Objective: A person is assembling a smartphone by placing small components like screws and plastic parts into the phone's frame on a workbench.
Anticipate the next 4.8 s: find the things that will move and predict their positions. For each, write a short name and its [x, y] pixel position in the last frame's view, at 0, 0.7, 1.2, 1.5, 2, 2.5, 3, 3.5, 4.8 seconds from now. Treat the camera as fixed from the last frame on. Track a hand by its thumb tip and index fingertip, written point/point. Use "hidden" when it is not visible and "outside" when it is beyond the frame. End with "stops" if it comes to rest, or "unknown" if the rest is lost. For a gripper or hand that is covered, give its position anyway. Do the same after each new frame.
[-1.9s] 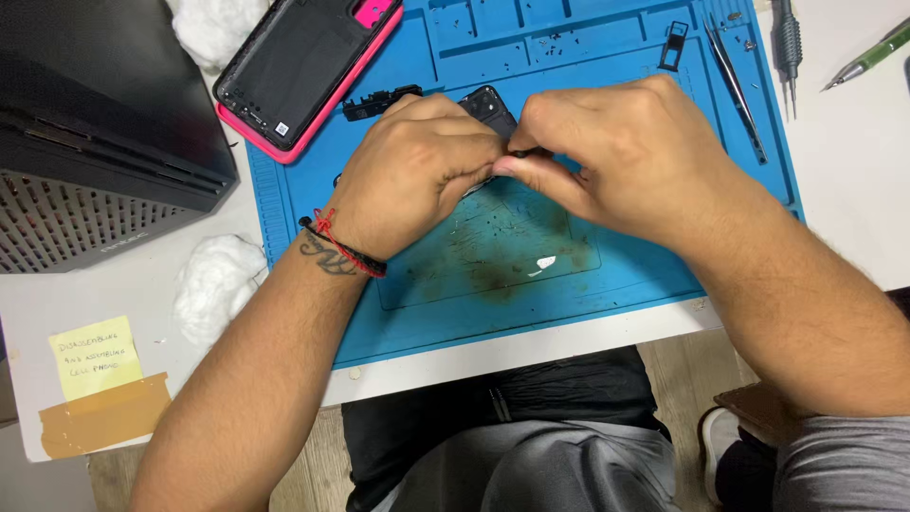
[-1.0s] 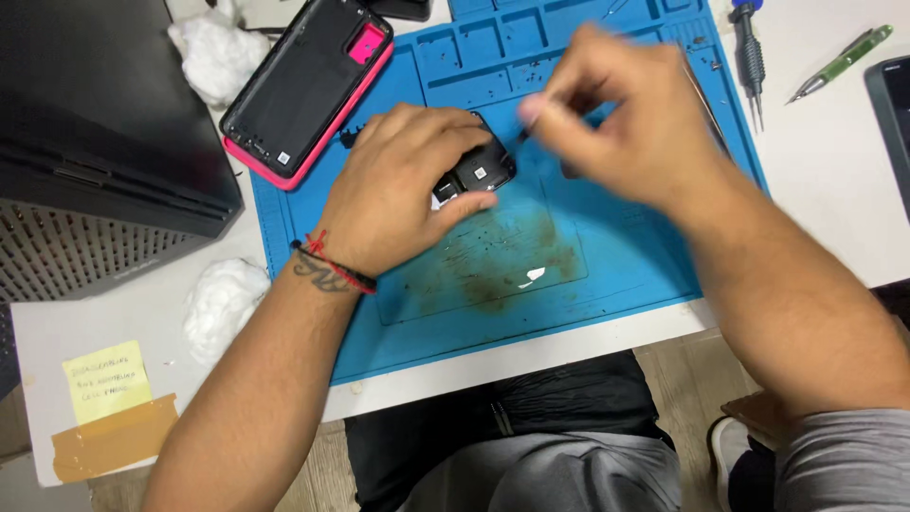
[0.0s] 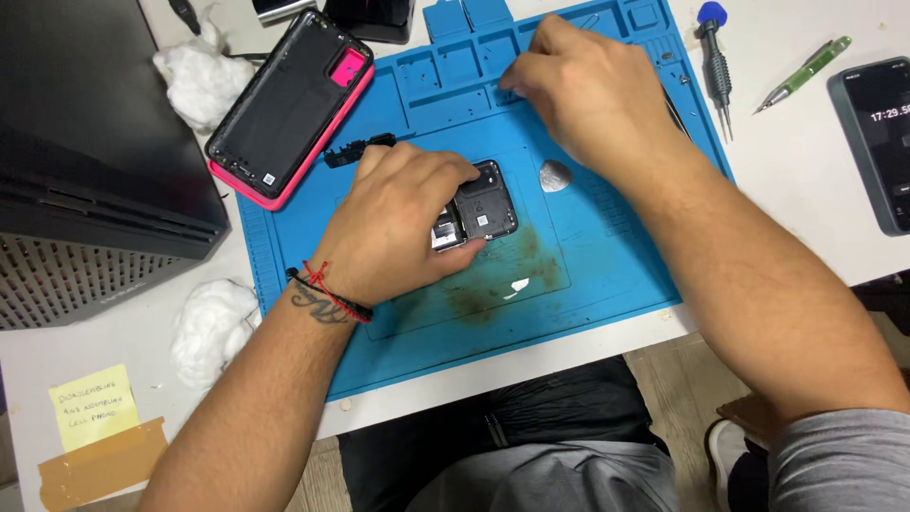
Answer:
opened black smartphone: [431, 210] [430, 215] [430, 213] [430, 215] [431, 214] [414, 209] [412, 224] stops
tiny black screw: hidden hidden hidden [518, 93] [508, 110] [497, 131] [457, 156] stops
left hand: [482, 247]/[474, 176] [481, 249]/[471, 178] [480, 249]/[472, 177] [480, 250]/[472, 178] [481, 251]/[475, 180] [481, 214]/[461, 162] [459, 171]/[466, 149] [451, 162]/[455, 158] [454, 162]/[457, 175]
right hand: [515, 80]/[508, 81] [537, 73]/[527, 73] [525, 84]/[522, 79] [519, 85]/[528, 85] [522, 78]/[544, 67] [505, 132]/[503, 132] [459, 155]/[459, 148] [464, 154]/[461, 151] [466, 147]/[472, 148]

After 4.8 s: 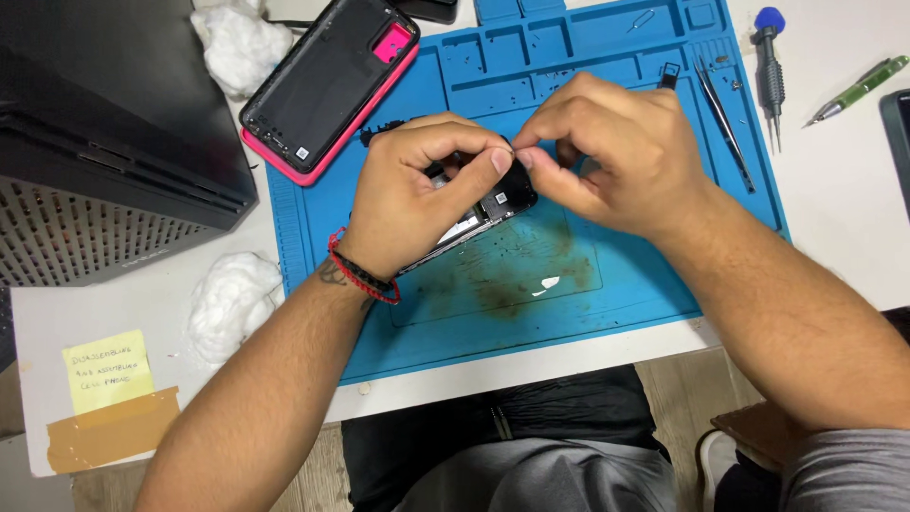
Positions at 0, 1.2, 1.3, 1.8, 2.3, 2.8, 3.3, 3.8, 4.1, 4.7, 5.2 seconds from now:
tiny black screw: [513, 151] hidden hidden hidden hidden [522, 188] [522, 180] [522, 171] [521, 175] [521, 183] hidden
left hand: [508, 153]/[508, 167] [497, 172]/[496, 173] [499, 172]/[496, 173] [499, 174]/[496, 176] [496, 176]/[495, 177] [497, 178]/[496, 182] [501, 189]/[502, 185] [503, 187]/[499, 173] [499, 187]/[497, 178] stops
right hand: [519, 139]/[525, 140] [545, 173]/[561, 181] [551, 164]/[562, 183] [569, 166]/[560, 197] [563, 162]/[568, 188] [542, 188]/[538, 184] [576, 149]/[569, 138] [533, 173]/[530, 166] [527, 171]/[537, 175] [534, 178]/[532, 173] [543, 171]/[550, 179]

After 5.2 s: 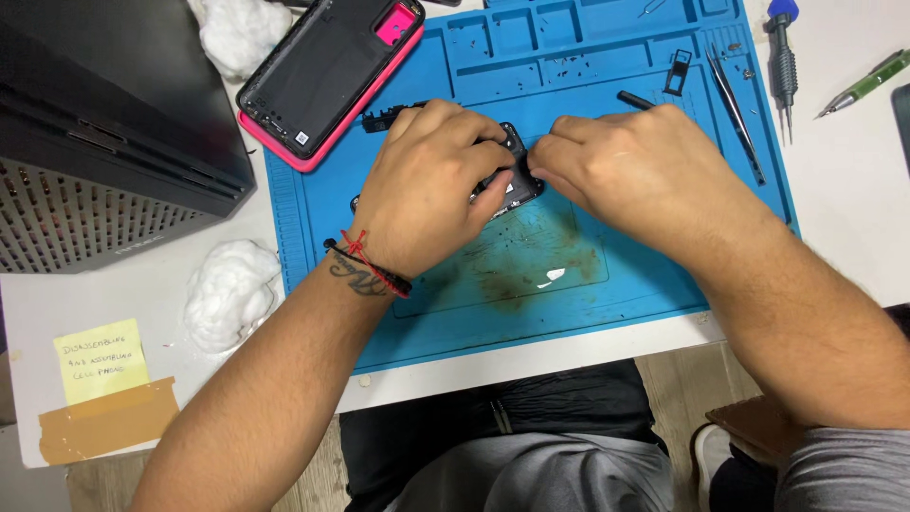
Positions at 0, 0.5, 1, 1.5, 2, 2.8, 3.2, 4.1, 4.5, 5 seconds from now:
opened black smartphone: [452, 189] [453, 190] [453, 189] [452, 188] [452, 186] [435, 192] [414, 197] stops
small black screwdriver: [653, 110] [653, 110] [653, 110] [653, 110] [635, 108] [634, 64] [555, 107] [522, 147] [524, 156] [524, 155]
left hand: [507, 172]/[507, 169] [508, 178]/[507, 169] [509, 178]/[507, 172] [509, 178]/[508, 171] [523, 196]/[517, 170] [502, 217]/[522, 160] [491, 214]/[507, 117] [504, 174]/[512, 162] [501, 181]/[509, 171] [497, 176]/[507, 168]
right hand: [550, 158]/[558, 167] [575, 162]/[565, 169] [539, 159]/[546, 158] [546, 169]/[537, 166] [618, 133]/[627, 102] [637, 81]/[625, 62] [539, 114]/[555, 97] [510, 152]/[522, 130] [509, 157]/[511, 146] [509, 155]/[511, 147]

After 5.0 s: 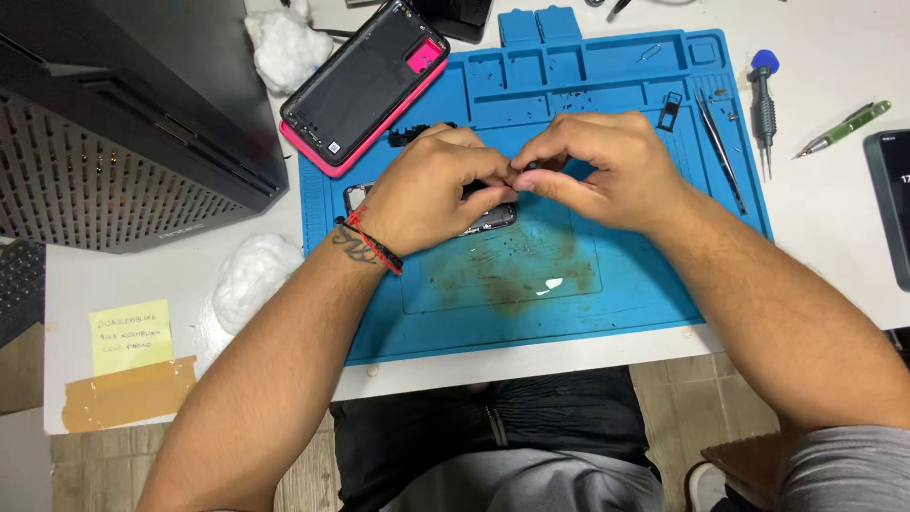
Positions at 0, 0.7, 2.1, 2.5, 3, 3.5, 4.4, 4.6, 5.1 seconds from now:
small black screwdriver: [529, 169] [527, 170] [517, 179] [512, 182] [515, 176] [516, 181] [516, 186] [510, 180] [519, 182]
left hand: [504, 191]/[513, 184] [505, 192]/[514, 187] [512, 194]/[513, 197] [524, 203]/[523, 190] [510, 187]/[508, 196] [520, 198]/[511, 193] stops
right hand: [516, 171]/[518, 165] [513, 172]/[517, 166] [510, 175]/[508, 172] [501, 184]/[520, 186] [508, 170]/[516, 176] [511, 181]/[528, 185] [510, 182]/[523, 186] [506, 180]/[523, 180] [511, 185]/[520, 184]

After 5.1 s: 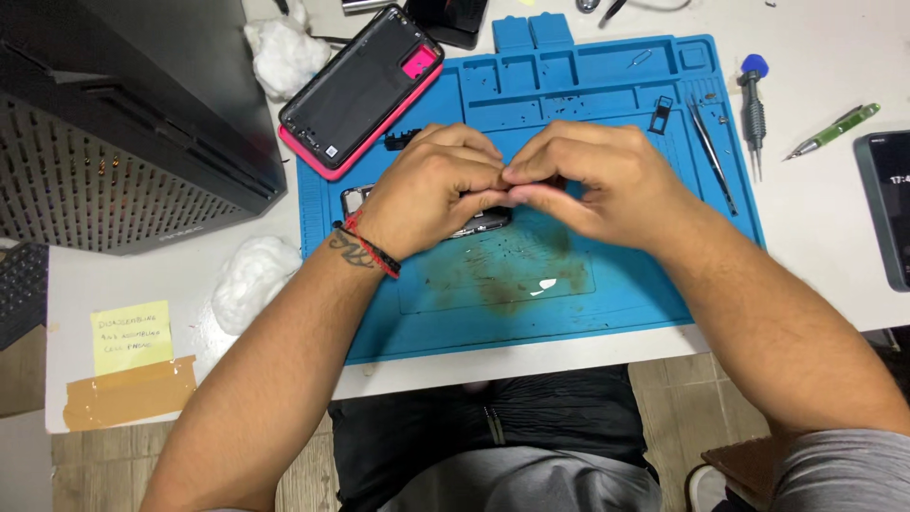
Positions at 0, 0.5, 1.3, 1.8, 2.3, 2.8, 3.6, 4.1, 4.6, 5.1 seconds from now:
small black screwdriver: [509, 183] [503, 184] [530, 159] [621, 124] hidden hidden hidden hidden hidden hidden
left hand: [508, 199]/[503, 202] [511, 199]/[505, 203] [505, 190]/[512, 159] [505, 221]/[494, 216] [509, 221]/[491, 210] [509, 204]/[486, 203] [476, 176]/[470, 176] [480, 181]/[478, 183] [465, 157]/[480, 148] [454, 141]/[468, 131]
right hand: [503, 187]/[512, 186] [506, 190]/[523, 186] [527, 154]/[540, 136] [616, 133]/[613, 125] [592, 99]/[578, 99] [585, 102]/[572, 94] [571, 98]/[586, 103] [569, 100]/[579, 102] [588, 97]/[591, 97] [575, 101]/[586, 106]

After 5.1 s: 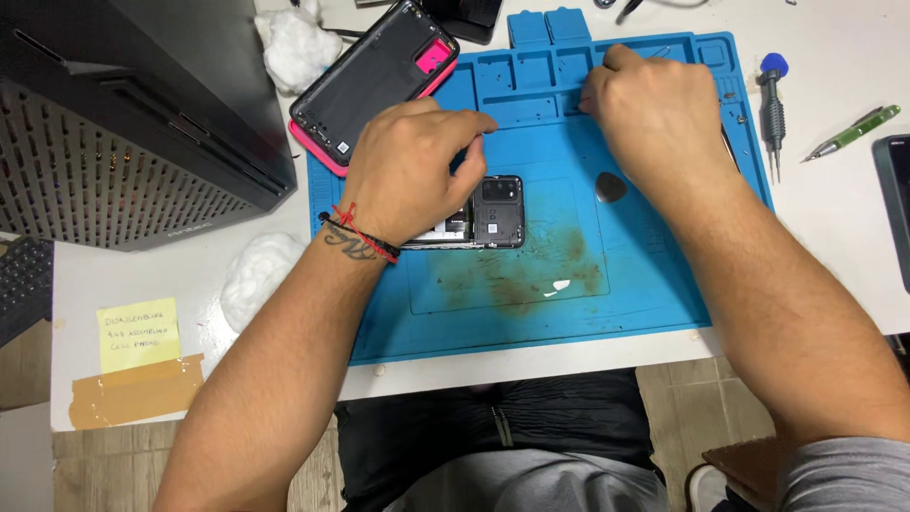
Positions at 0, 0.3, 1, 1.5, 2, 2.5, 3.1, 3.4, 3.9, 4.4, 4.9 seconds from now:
tiny black screw: hidden hidden hidden hidden [587, 104] [547, 154] [513, 201] [511, 200] [513, 201] [514, 202] [522, 198]
left hand: [473, 139]/[488, 129] [477, 142]/[489, 132] [481, 145]/[493, 134] [482, 145]/[494, 134] [482, 146]/[494, 136] [496, 179]/[494, 174] stops
right hand: [592, 99]/[603, 104] [604, 89]/[617, 96] [610, 91]/[601, 94] [603, 91]/[599, 91] [595, 91]/[611, 93] [555, 149]/[554, 145] [526, 198]/[540, 204] [524, 197]/[535, 202] [529, 198]/[539, 205] stops

